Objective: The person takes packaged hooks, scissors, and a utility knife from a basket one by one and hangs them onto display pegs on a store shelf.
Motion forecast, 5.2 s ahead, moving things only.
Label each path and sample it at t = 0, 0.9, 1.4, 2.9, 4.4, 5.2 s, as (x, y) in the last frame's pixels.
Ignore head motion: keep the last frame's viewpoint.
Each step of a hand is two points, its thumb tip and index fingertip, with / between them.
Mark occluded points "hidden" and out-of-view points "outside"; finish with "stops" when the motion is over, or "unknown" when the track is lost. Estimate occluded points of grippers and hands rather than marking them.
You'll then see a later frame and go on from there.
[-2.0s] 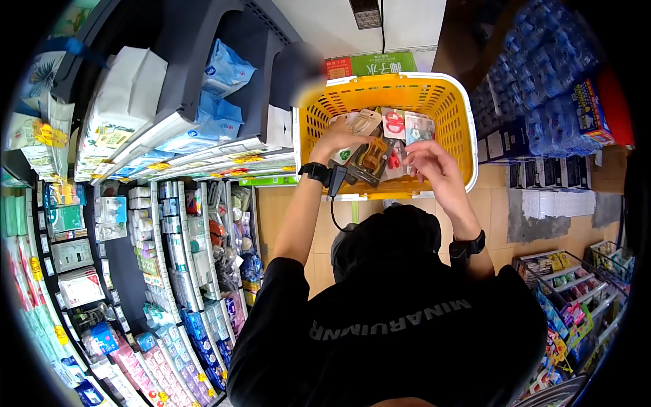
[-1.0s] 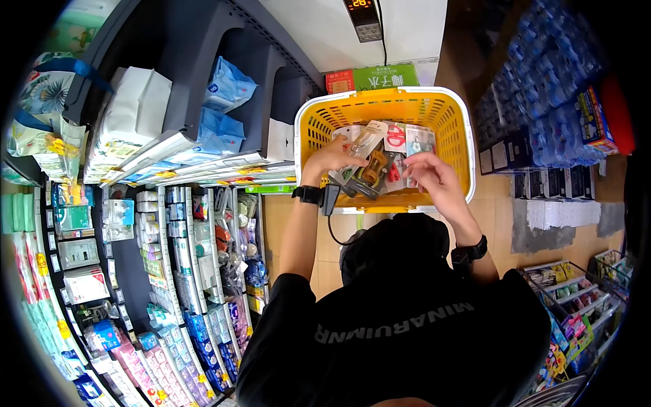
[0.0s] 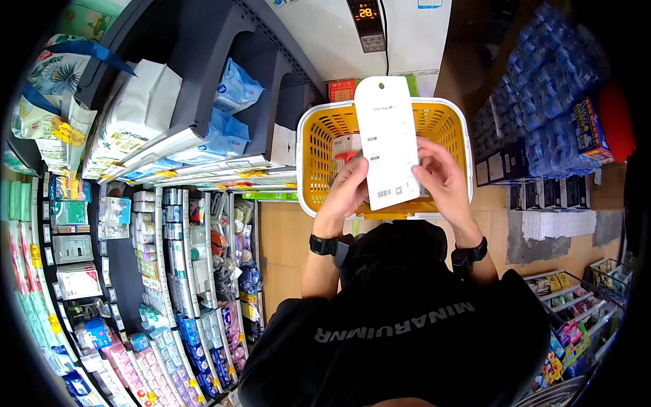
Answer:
white pack of clear adhesive hooks: (388, 142) (388, 143) (390, 143) (394, 142) (335, 159) (213, 248)
left hand: (361, 160)/(379, 149) (362, 161)/(370, 154) (365, 162)/(369, 152) (409, 180)/(392, 151) (323, 195)/(315, 189) (220, 272)/(217, 272)
right hand: (414, 170)/(415, 144) (420, 174)/(417, 152) (419, 174)/(415, 149) (417, 174)/(409, 148) (371, 175)/(369, 166) (234, 247)/(230, 241)

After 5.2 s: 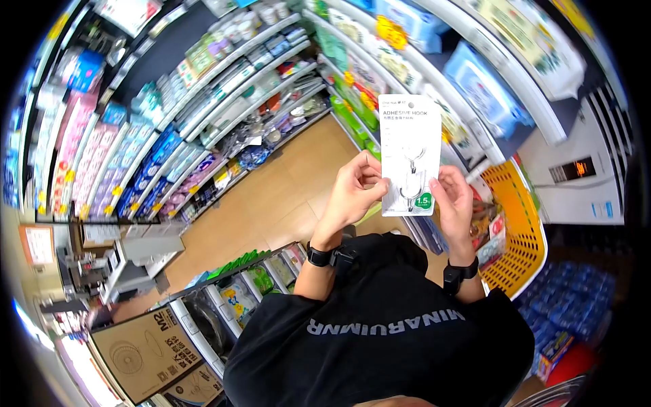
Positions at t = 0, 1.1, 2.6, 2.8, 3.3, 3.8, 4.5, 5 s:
white pack of clear adhesive hooks: (410, 156) (265, 101) (241, 21) (238, 13) (234, 8) (232, 7) (219, 1) (219, 1)
left hand: (389, 181)/(382, 175) (237, 117)/(237, 118) (220, 25)/(220, 24) (217, 18)/(217, 17) (213, 12)/(213, 11) stops
right hand: (431, 182)/(432, 173) (276, 111)/(278, 103) (248, 17)/(248, 16) (242, 10)/(243, 9) (238, 5)/(239, 3) (234, 6)/(235, 4) outside outside

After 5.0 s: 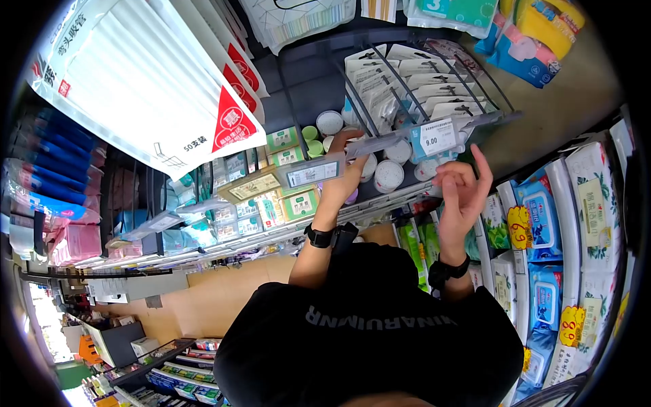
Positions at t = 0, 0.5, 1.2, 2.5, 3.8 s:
left hand: (368, 148)/(360, 135) (377, 193)/(378, 188) (390, 309)/(395, 301) outside outside
right hand: (449, 176)/(467, 146) (433, 193)/(443, 158) (439, 319)/(443, 293) outside outside

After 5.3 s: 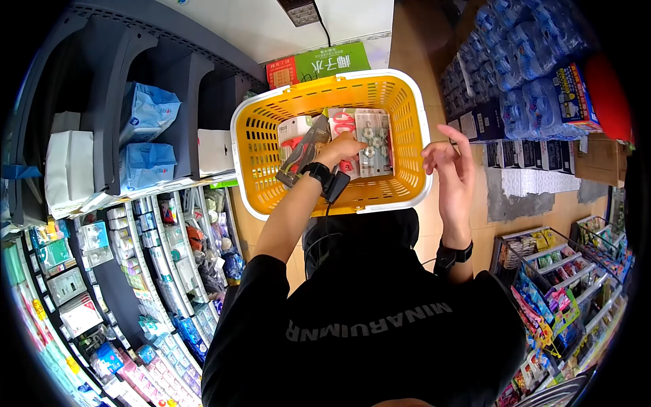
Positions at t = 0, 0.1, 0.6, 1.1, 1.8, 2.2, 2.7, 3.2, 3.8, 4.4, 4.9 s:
light blue pack of flower-shaped hooks: (373, 143) (374, 143) (373, 145) (337, 139) (310, 126) (334, 165) (301, 124) (307, 135) (312, 136) (297, 163) (304, 148)
left hand: (366, 144)/(357, 151) (365, 145)/(357, 150) (363, 145)/(362, 146) (315, 145)/(321, 146) (282, 169)/(286, 151) (252, 166)/(277, 150) (285, 175)/(281, 145) (319, 205)/(305, 162) (292, 193)/(254, 154) (305, 192)/(299, 157) (263, 170)/(286, 152)
right hand: (438, 152)/(439, 129) (439, 153)/(439, 128) (427, 149)/(425, 127) (392, 141)/(390, 118) (385, 145)/(381, 118) (404, 122)/(396, 94) (392, 132)/(377, 109) (367, 153)/(361, 126) (371, 155)/(364, 126) (319, 205)/(304, 171) (370, 152)/(364, 127)

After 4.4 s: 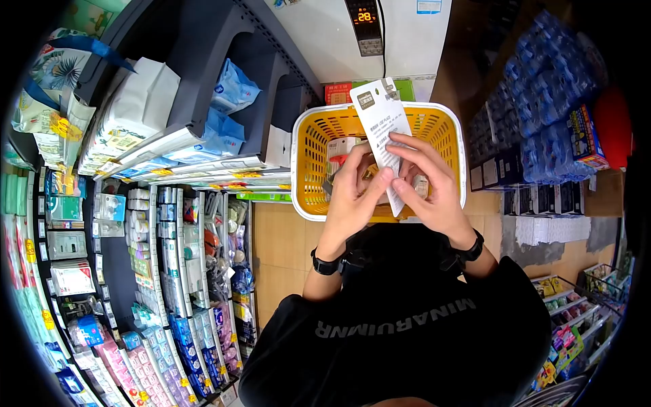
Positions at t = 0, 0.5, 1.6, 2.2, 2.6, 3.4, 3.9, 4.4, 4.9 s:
light blue pack of flower-shaped hooks: (388, 144) (387, 140) (393, 134) (396, 133) (384, 136) (347, 169) (234, 260) (197, 330) (182, 326)
left hand: (389, 170)/(384, 145) (352, 149)/(368, 142) (359, 143)/(369, 137) (380, 150)/(354, 122) (386, 164)/(370, 129) (312, 185)/(325, 170) (221, 283)/(217, 271) (192, 344)/(189, 338) (175, 338)/(172, 333)
right hand: (397, 182)/(394, 151) (435, 151)/(431, 134) (439, 148)/(421, 142) (429, 163)/(421, 142) (396, 192)/(402, 142) (393, 175)/(386, 167) (265, 252)/(261, 249) (209, 319)/(207, 317) (188, 312)/(187, 311)

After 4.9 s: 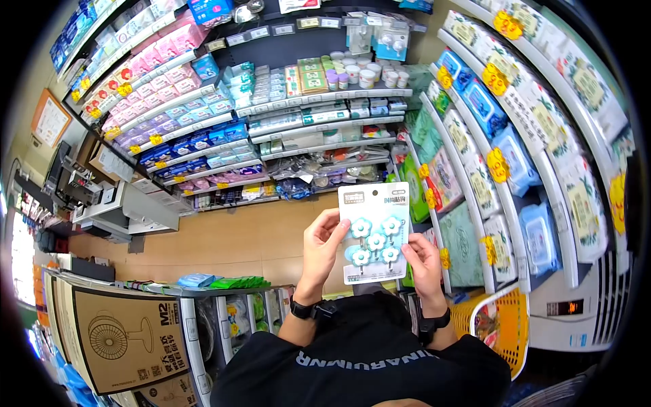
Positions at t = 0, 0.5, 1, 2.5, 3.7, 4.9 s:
light blue pack of flower-shaped hooks: (374, 234) (383, 143) (368, 109) (339, 51) (333, 44) (330, 39)
left hand: (348, 222)/(350, 212) (362, 130)/(362, 127) (348, 102)/(347, 100) (328, 32)/(332, 28) (309, 15)/(328, 20) (323, 20)/(325, 19)
right hand: (404, 246)/(399, 241) (408, 154)/(405, 153) (387, 108)/(384, 105) (354, 48)/(351, 47) (344, 40)/(343, 39) (344, 38)/(343, 37)

